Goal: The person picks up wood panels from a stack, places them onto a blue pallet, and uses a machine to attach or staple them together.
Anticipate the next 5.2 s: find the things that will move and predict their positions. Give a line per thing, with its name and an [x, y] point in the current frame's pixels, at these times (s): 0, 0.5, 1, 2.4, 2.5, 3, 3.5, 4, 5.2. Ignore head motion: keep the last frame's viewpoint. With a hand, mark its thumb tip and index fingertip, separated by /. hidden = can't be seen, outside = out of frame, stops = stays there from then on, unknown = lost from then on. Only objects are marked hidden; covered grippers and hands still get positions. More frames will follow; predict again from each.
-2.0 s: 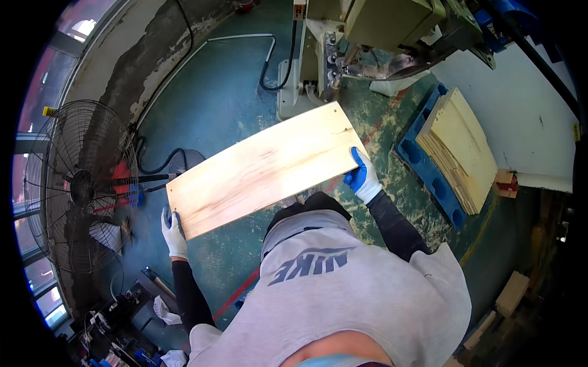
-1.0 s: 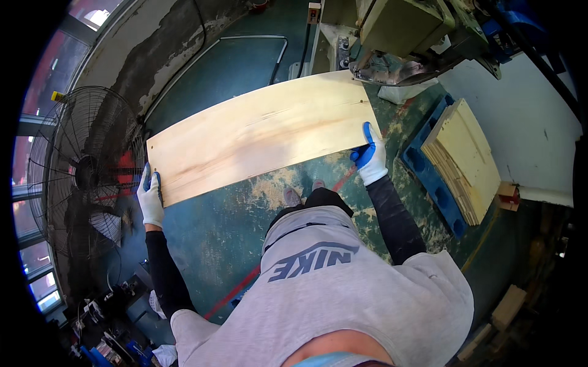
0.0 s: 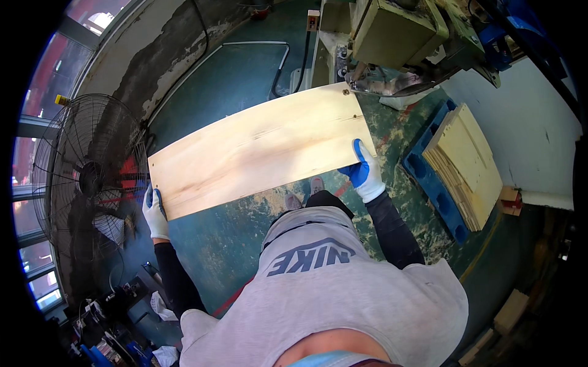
long plywood panel with reddish grain streak: [263, 147] [260, 136] [259, 118] [322, 156] [331, 156] [372, 210] [366, 219] [400, 178] [408, 180]
left hand: [154, 193]/[152, 185] [157, 191]/[156, 184] [156, 150]/[155, 144] [238, 83]/[233, 76] [248, 73]/[243, 65] outside outside [307, 120]/[304, 120] [315, 155]/[321, 164]
right hand: [358, 142]/[346, 137] [348, 120]/[341, 116] [349, 119]/[345, 117] [366, 182]/[360, 179] [369, 184]/[364, 181] [385, 244]/[384, 239] [384, 250]/[380, 246] [445, 234]/[443, 229] [436, 214]/[432, 203]

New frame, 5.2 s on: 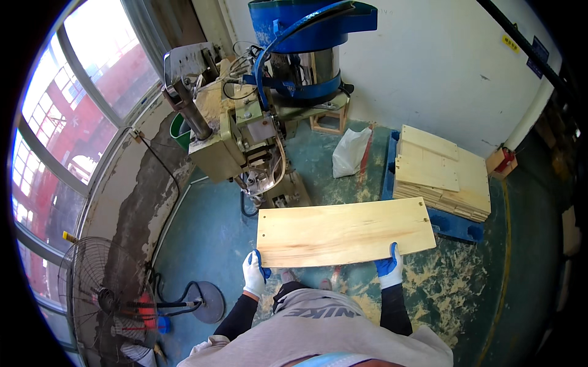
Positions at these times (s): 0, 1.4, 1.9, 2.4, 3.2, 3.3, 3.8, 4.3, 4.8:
long plywood panel with reddish grain streak: [345, 233] [333, 213] [335, 211] [332, 214] [338, 203] [339, 202] [336, 203] [350, 231] [394, 215]
left hand: [254, 250]/[262, 256] [245, 228]/[252, 234] [242, 231]/[254, 239] [240, 228]/[251, 238] [243, 209]/[252, 222] [243, 209]/[252, 222] [239, 210]/[250, 217] [274, 248]/[282, 260] [322, 216]/[326, 229]
right hand: [397, 244]/[390, 237] [383, 230]/[378, 225] [384, 229]/[380, 223] [384, 228]/[379, 224] [379, 221]/[375, 217] [378, 220]/[375, 215] [379, 219]/[376, 214] [395, 231]/[391, 230] [426, 223]/[422, 221]

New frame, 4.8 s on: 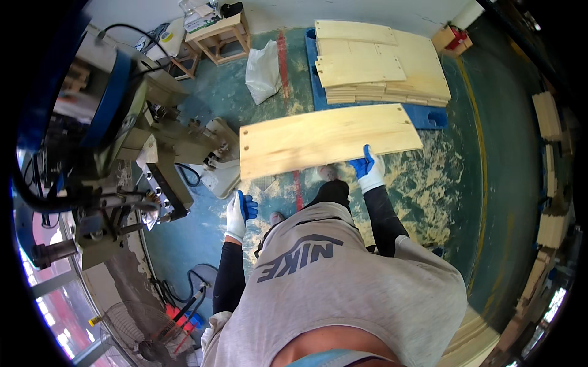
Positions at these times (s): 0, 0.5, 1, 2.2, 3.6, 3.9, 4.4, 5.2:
long plywood panel with reddish grain streak: [329, 138] [353, 75] stops
long pale plywood panel: hidden hidden [342, 285] [284, 264] [191, 268] stops
left hand: [237, 191]/[250, 199] [285, 226]/[294, 227] [350, 263]/[353, 262] [285, 273]/[282, 276] [177, 331]/[178, 327] [168, 327]/[169, 323] [172, 329]/[170, 326] [176, 338]/[173, 336]
right hand: [368, 147]/[363, 143] [359, 89]/[358, 91] [321, 175]/[319, 174] [310, 271]/[282, 261] [192, 232]/[192, 231] [193, 229]/[194, 227] [198, 242]/[200, 239] [194, 245]/[202, 249]

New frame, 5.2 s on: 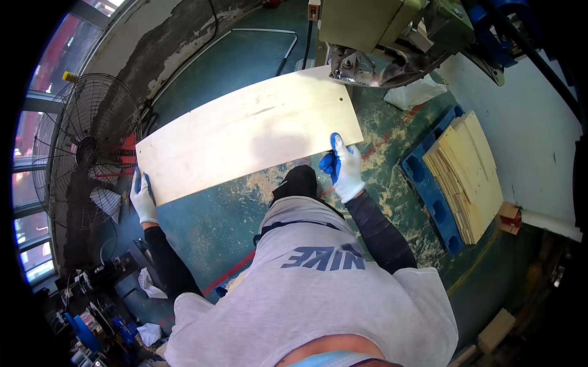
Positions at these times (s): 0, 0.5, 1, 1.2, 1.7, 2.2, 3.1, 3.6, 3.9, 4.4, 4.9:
long pale plywood panel: [250, 133] [245, 123] [247, 124] [246, 120] [251, 124] [328, 154] [389, 144] [395, 139] [399, 125] [401, 132] [402, 128]
left hand: [143, 174]/[139, 168] [148, 178]/[143, 174] [149, 174]/[145, 170] [146, 170]/[141, 165] [148, 190]/[149, 181] [221, 149]/[222, 138] [294, 114]/[299, 117] [298, 124]/[300, 139] [304, 94]/[306, 109] [309, 99]/[309, 115] [305, 94]/[309, 104]
right hand: [337, 135]/[329, 144] [333, 112]/[328, 118] [330, 109]/[326, 117] [330, 106]/[326, 114] [321, 108]/[308, 107] [406, 195]/[393, 181] [436, 198]/[431, 187] [443, 188]/[438, 177] [446, 169]/[440, 160] stops

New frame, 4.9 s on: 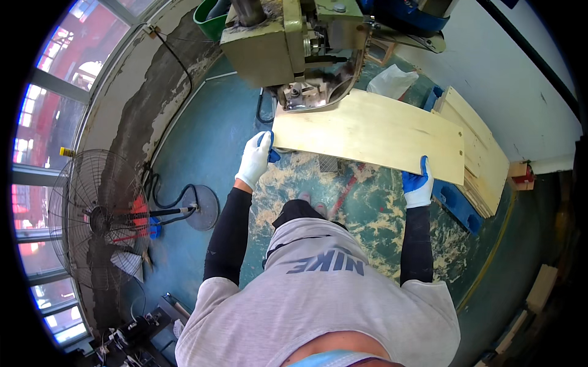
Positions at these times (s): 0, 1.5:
long pale plywood panel: [372, 133] [460, 159]
left hand: [269, 132]/[277, 140] [351, 259]/[352, 263]
right hand: [426, 159]/[420, 151] [415, 173]/[411, 174]

